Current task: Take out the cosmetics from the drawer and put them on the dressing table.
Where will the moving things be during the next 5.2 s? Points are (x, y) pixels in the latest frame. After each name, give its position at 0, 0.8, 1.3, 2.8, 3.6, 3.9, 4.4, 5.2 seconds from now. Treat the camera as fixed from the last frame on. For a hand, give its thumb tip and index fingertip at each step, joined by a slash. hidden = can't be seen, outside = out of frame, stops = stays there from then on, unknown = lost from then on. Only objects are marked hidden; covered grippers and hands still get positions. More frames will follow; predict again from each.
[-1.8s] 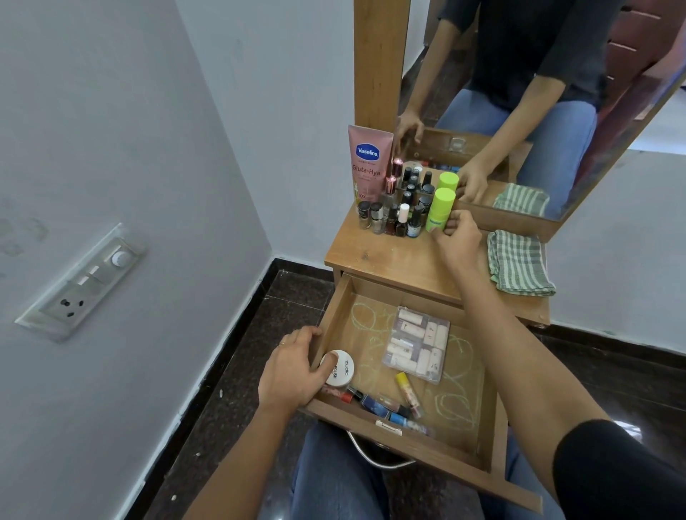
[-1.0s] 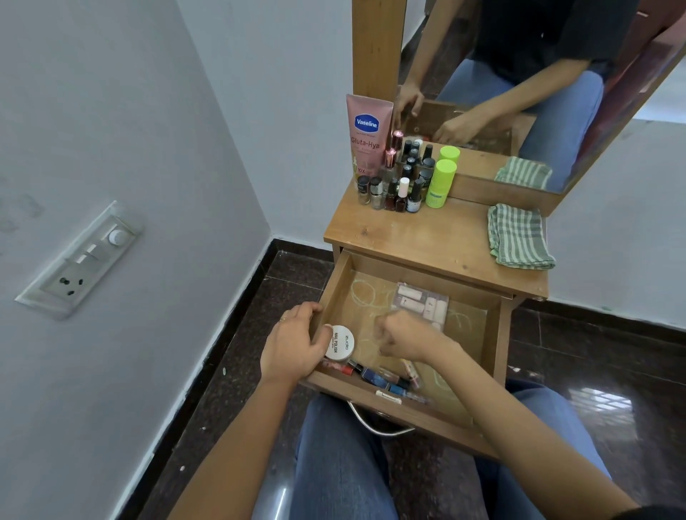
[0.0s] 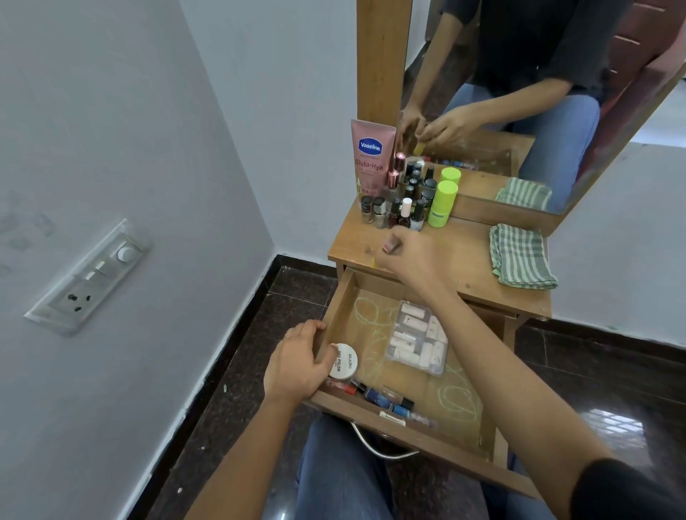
yellow-capped lip balm tube: (386, 248) (363, 214) stops
small brown bottle with black cap: (399, 399) (399, 399) (399, 399) (389, 228) (375, 224) stops
dark blue spray bottle: (374, 396) (374, 396) (374, 396) (374, 396) (374, 396) (374, 396) (370, 393) (394, 225)
right hand: (385, 257)/(391, 254) (360, 228)/(364, 222) (359, 295)/(357, 288) (388, 233)/(389, 226) (382, 255)/(382, 244) (385, 385)/(386, 382) (384, 403)/(395, 403) (392, 242)/(397, 231)

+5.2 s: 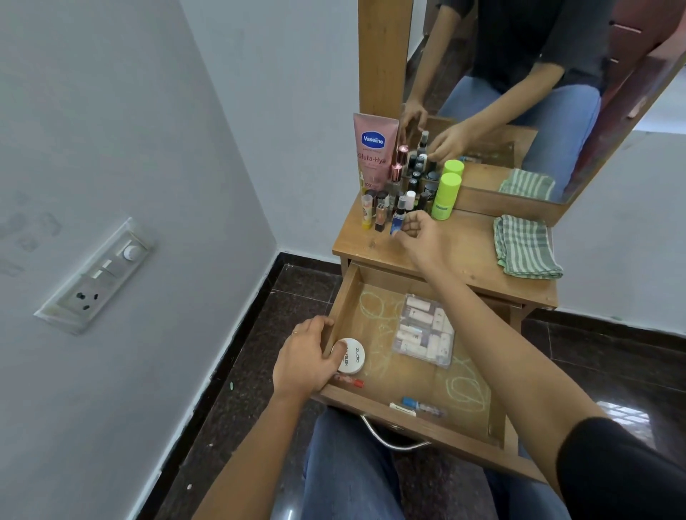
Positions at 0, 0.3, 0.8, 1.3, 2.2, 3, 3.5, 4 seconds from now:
blue-capped lip balm tube: (421, 406) (421, 406) (421, 406) (414, 404) (421, 239) (401, 214) stops
right hand: (396, 235)/(401, 224) (390, 228)/(393, 217) (394, 241)/(395, 229) (428, 405)/(422, 406) (414, 250)/(420, 240) (393, 230)/(401, 221) (370, 344)/(365, 344) (340, 373)/(366, 375)

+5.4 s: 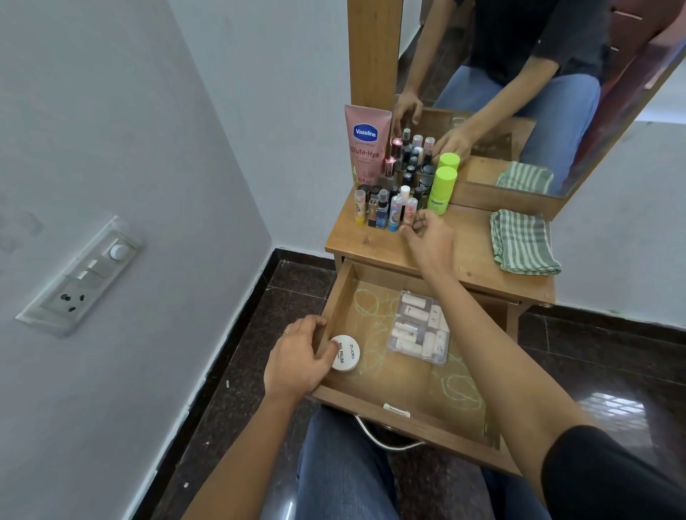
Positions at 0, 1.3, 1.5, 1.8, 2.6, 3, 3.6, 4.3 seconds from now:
round white jar: (343, 353) (360, 306) (362, 252) (356, 239) stops
clear plastic box of false nails: (419, 327) (419, 327) (419, 327) (419, 327) (427, 331) (429, 332) (427, 324) (449, 312)
right hand: (402, 227)/(409, 223) (355, 326)/(359, 284) (361, 269)/(365, 238) (364, 253)/(358, 235) (413, 350)/(416, 341) (421, 348)/(425, 346) (422, 328)/(424, 332) (449, 335)/(450, 329)

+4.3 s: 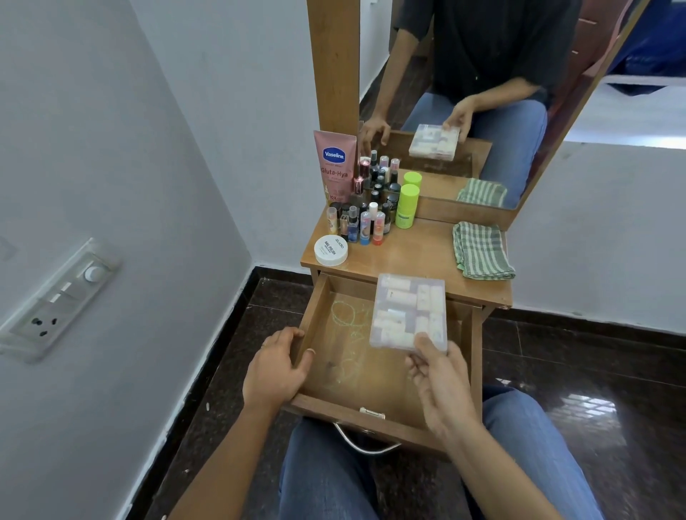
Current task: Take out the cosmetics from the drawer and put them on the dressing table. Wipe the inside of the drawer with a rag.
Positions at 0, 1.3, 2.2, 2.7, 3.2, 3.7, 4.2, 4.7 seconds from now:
clear plastic box of false nails: (409, 313) (416, 254) stops
green checked rag: (482, 251) (482, 251) (480, 243) (498, 262) (445, 323) (439, 335) stops
left hand: (309, 348)/(302, 331) (310, 348)/(302, 331) (310, 349)/(299, 329) (315, 352)/(298, 338) (349, 362)/(323, 336) (344, 355)/(322, 334) stops
right hand: (415, 337)/(417, 332) (412, 279)/(422, 256) (470, 265)/(477, 248) (509, 286)/(504, 266) (456, 343)/(454, 327) (433, 361)/(440, 328) (422, 350)/(449, 319) (428, 354)/(448, 325)

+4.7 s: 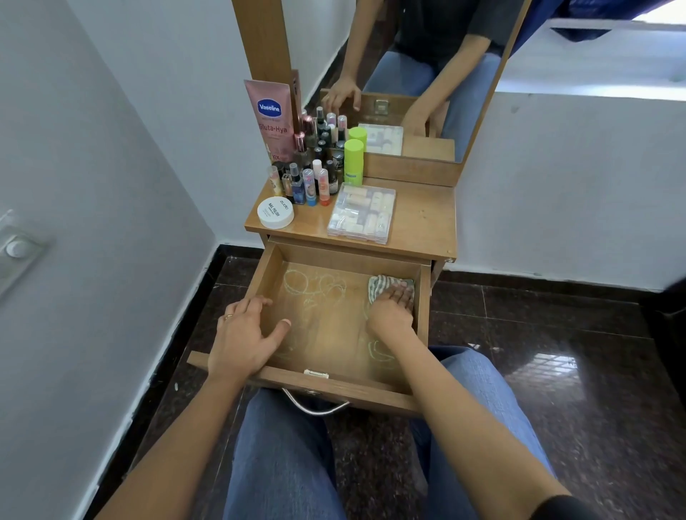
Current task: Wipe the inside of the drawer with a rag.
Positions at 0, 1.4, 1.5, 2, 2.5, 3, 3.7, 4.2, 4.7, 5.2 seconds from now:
green checked rag: (390, 291) (382, 293) (386, 295) (377, 296) (380, 293) (374, 292) (358, 293) (349, 289) stops
right hand: (380, 313)/(399, 284) (364, 307)/(379, 283) (366, 308)/(387, 286) (355, 312)/(378, 287) (364, 311)/(382, 283) (365, 312)/(373, 282) (354, 315)/(360, 279) (345, 311)/(348, 276) (339, 308)/(341, 273) (345, 309)/(343, 274)

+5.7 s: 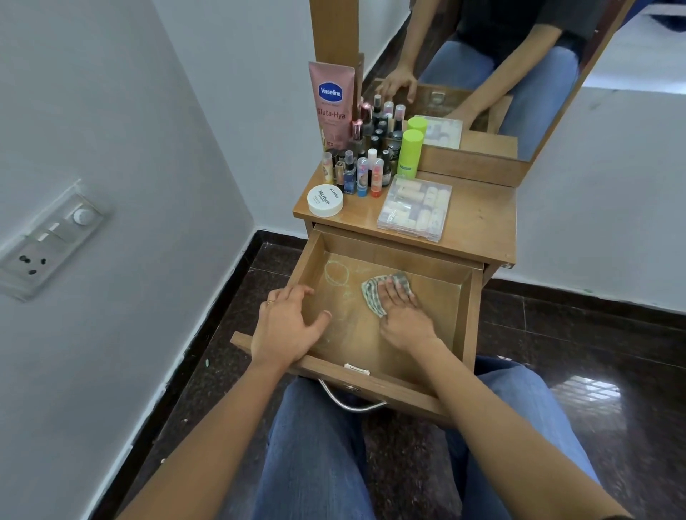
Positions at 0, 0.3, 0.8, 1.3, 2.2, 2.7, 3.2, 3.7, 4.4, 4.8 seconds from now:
green checked rag: (386, 293) (375, 280) (382, 282) (367, 294) (362, 284) (347, 294) (333, 272) (341, 278) (332, 287) (335, 272)
right hand: (384, 312)/(383, 277) (366, 301)/(371, 266) (369, 302)/(379, 271) (359, 313)/(365, 281) (351, 301)/(359, 272) (340, 312)/(345, 281) (323, 299)/(329, 259) (337, 304)/(339, 264) (344, 306)/(332, 264) (336, 291)/(325, 254)

